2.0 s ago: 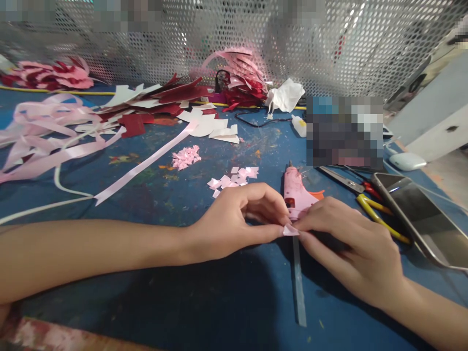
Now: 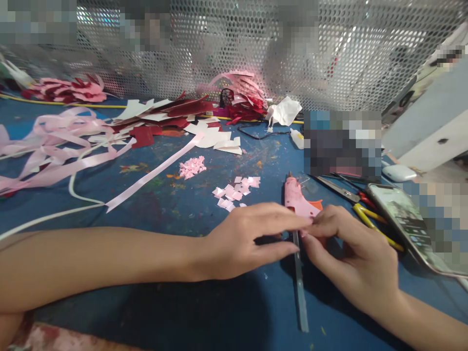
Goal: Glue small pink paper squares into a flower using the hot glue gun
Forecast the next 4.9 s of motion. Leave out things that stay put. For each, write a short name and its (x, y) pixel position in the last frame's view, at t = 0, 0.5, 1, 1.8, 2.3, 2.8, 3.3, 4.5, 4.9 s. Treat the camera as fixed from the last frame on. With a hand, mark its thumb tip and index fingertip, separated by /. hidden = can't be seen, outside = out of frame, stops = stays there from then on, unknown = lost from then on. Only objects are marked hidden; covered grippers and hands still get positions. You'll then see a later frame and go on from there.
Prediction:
left hand: (296, 251)/(316, 230) (295, 254)/(307, 249) (280, 217)/(291, 220) (200, 163)/(207, 161) (193, 150)/(203, 149) (196, 154)/(213, 157) (207, 171)/(210, 172) (205, 174)/(211, 176) (220, 203)/(235, 194)
right hand: (306, 235)/(309, 247) (298, 241)/(312, 257) (304, 233)/(319, 250) (304, 236)/(321, 252) (303, 241)/(322, 257) (301, 244)/(321, 259) (300, 244)/(320, 260) (296, 248)/(317, 262) (297, 249)/(317, 264)

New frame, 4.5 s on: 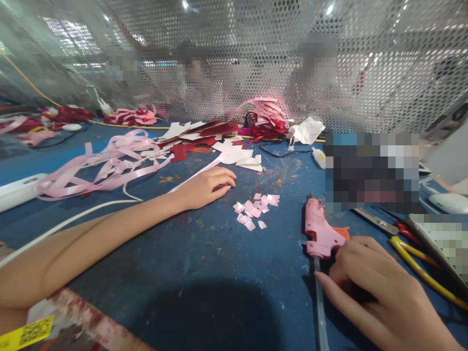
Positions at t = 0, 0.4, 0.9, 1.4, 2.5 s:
left hand: (230, 187)/(234, 189) (241, 216)/(256, 209) (235, 261)/(266, 216) (243, 212)/(254, 209) (238, 202)/(246, 206)
right hand: (319, 276)/(344, 297) (321, 277)/(344, 299) (319, 277)/(342, 297) (321, 277)/(342, 296) (338, 253)/(334, 228)

